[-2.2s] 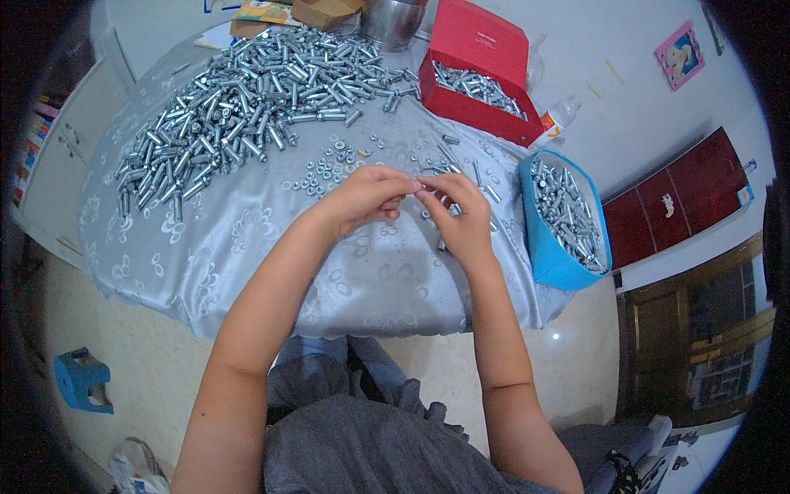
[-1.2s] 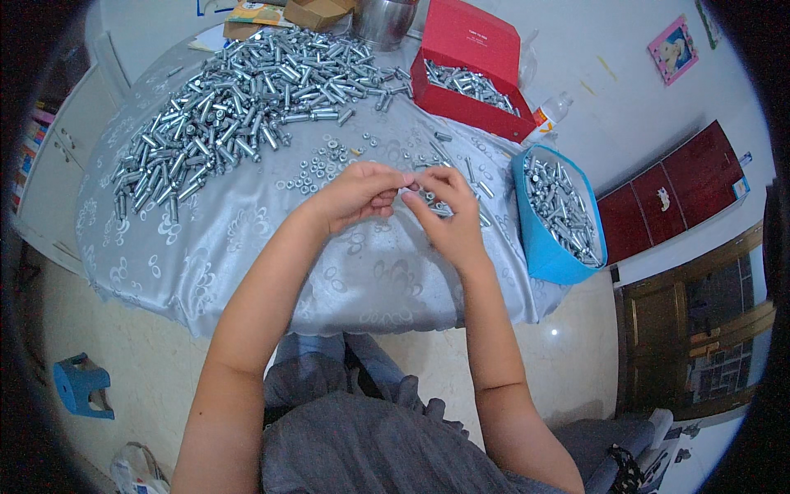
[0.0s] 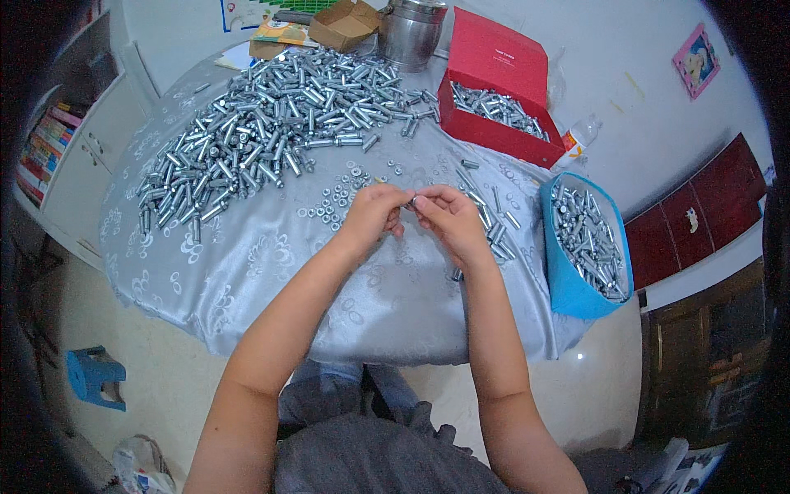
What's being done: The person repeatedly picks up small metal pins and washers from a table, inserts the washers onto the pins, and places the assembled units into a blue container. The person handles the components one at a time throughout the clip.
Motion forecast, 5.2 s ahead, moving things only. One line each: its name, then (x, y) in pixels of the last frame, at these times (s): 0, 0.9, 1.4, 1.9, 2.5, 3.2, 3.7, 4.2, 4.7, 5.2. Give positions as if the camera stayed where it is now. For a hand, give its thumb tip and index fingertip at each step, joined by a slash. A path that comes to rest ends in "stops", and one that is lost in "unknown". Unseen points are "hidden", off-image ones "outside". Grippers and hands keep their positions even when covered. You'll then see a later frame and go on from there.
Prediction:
steel sleeve anchor bolt: (406, 203) (407, 214) (389, 189) (391, 192) (399, 199) (397, 200) (395, 198) (404, 204) (424, 304) hidden
left hand: (408, 191)/(406, 206) (411, 191)/(409, 212) (386, 165)/(389, 182) (389, 167)/(390, 185) (398, 173)/(399, 193) (398, 175)/(398, 195) (397, 174)/(398, 193) (402, 183)/(398, 180) (426, 284)/(430, 282) (347, 145)/(374, 155)
right hand: (419, 201)/(416, 195) (426, 209)/(414, 198) (409, 204)/(404, 187) (415, 201)/(415, 190) (409, 220)/(416, 194) (408, 218)/(416, 199) (406, 216)/(416, 206) (416, 195)/(411, 223) (486, 170)/(484, 191) (482, 171)/(482, 190)

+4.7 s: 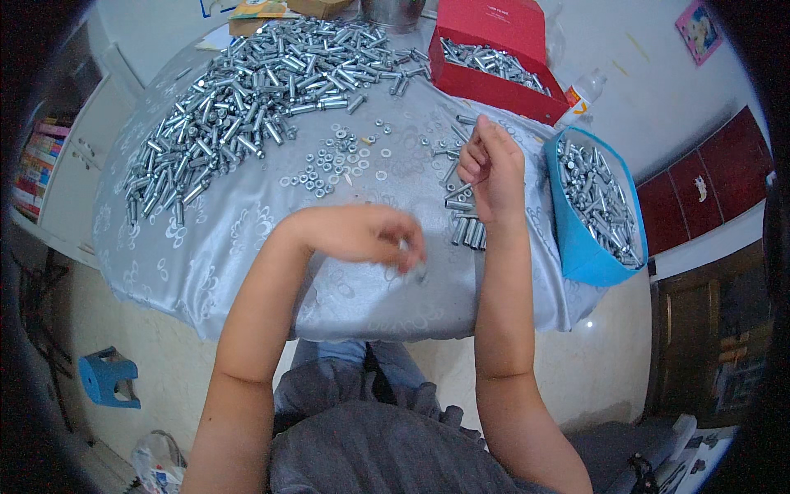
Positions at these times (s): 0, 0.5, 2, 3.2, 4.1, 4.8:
steel sleeve anchor bolt: hidden hidden (446, 156) (420, 142) (409, 163) (385, 163)
left hand: (420, 250)/(425, 247) (322, 104)/(356, 113) (434, 157)/(432, 147) (377, 144)/(376, 137) (407, 159)/(404, 168) (386, 147)/(390, 166)
right hand: (481, 119)/(480, 143) (476, 121)/(478, 142) (451, 198)/(450, 188) (452, 136)/(438, 135) (422, 160)/(419, 168) (435, 169)/(440, 156)

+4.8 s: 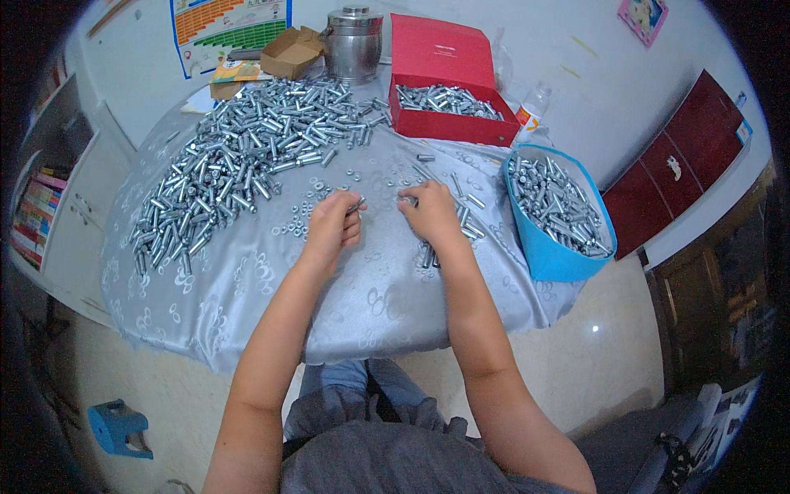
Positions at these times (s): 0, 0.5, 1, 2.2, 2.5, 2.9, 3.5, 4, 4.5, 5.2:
steel sleeve anchor bolt: (355, 206) (360, 202) (352, 209) (358, 198) (382, 214) (425, 243) (517, 307) (464, 351) (316, 215) (329, 208)
bunch of loose metal sleeves and pins: (459, 222) (459, 222) (459, 222) (459, 222) (459, 222) (459, 222) (459, 222) (459, 222) (435, 211) (375, 229)
left hand: (354, 193)/(360, 208) (356, 194)/(360, 206) (352, 196)/(354, 205) (349, 178)/(366, 204) (354, 180)/(359, 204) (352, 181)/(352, 202) (554, 300)/(546, 311) (491, 343)/(480, 347) (334, 195)/(329, 205) (347, 195)/(338, 203)
right hand: (403, 205)/(406, 194) (385, 205)/(388, 198) (367, 198)/(366, 193) (362, 206)/(363, 186) (379, 190)/(380, 170) (460, 160)/(459, 153) unknown

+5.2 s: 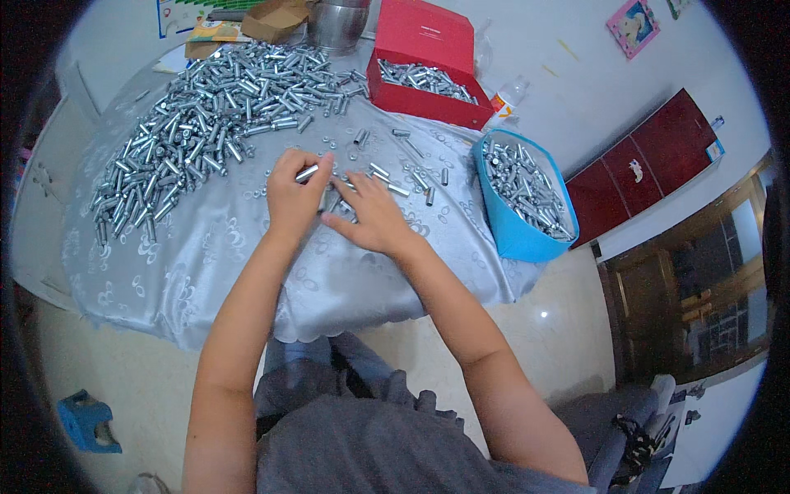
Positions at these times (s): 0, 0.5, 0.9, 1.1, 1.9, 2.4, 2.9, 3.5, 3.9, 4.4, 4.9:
steel sleeve anchor bolt: (307, 173) (319, 154) (328, 157) (312, 152) (333, 162) (334, 164) (348, 174) (340, 173) (346, 169) (340, 169) (346, 173)
bunch of loose metal sleeves and pins: (351, 198) (365, 208) stops
left hand: (328, 161)/(317, 169) (327, 142)/(325, 161) (330, 141)/(328, 159) (316, 137)/(318, 154) (334, 148)/(334, 166) (336, 149)/(337, 167) (349, 156)/(347, 177) (343, 156)/(342, 173) (349, 151)/(344, 173) (343, 152)/(342, 171) (348, 161)/(351, 173)
right hand: (332, 214)/(341, 184) (382, 169)/(380, 165) (384, 174)/(384, 164) (406, 152)/(407, 146) (388, 169)/(383, 155) (394, 173)/(395, 164) (358, 168)/(356, 161) (354, 170)/(353, 165) (360, 171)/(356, 163) (374, 193)/(373, 187) (358, 169)/(356, 162)

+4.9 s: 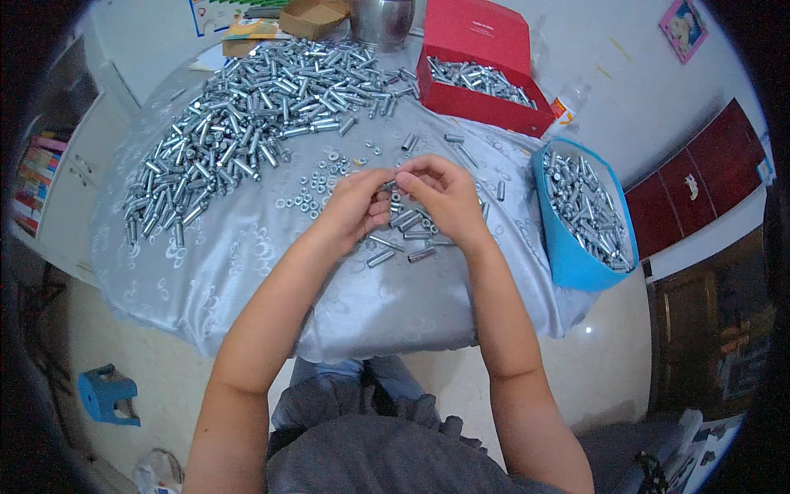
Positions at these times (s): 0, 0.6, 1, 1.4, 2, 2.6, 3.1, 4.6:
steel sleeve anchor bolt: (389, 185) (396, 194) (386, 178) (386, 184) (387, 187) (388, 186) (385, 186) (423, 288)
small steel hex nut: hidden (402, 193) (394, 177) (395, 185) (396, 188) (397, 186) (394, 186) hidden
left hand: (392, 172)/(394, 185) (398, 175)/(394, 192) (382, 152)/(393, 169) (385, 154)/(390, 167) (392, 157)/(394, 172) (391, 158)/(394, 176) (387, 156)/(394, 172) (397, 264)/(407, 264)
right hand: (402, 183)/(400, 173) (407, 182)/(401, 185) (402, 176)/(395, 173) (399, 196)/(400, 184) (402, 203)/(411, 179) (405, 199)/(412, 175) (403, 202)/(406, 178) (479, 143)/(478, 165)

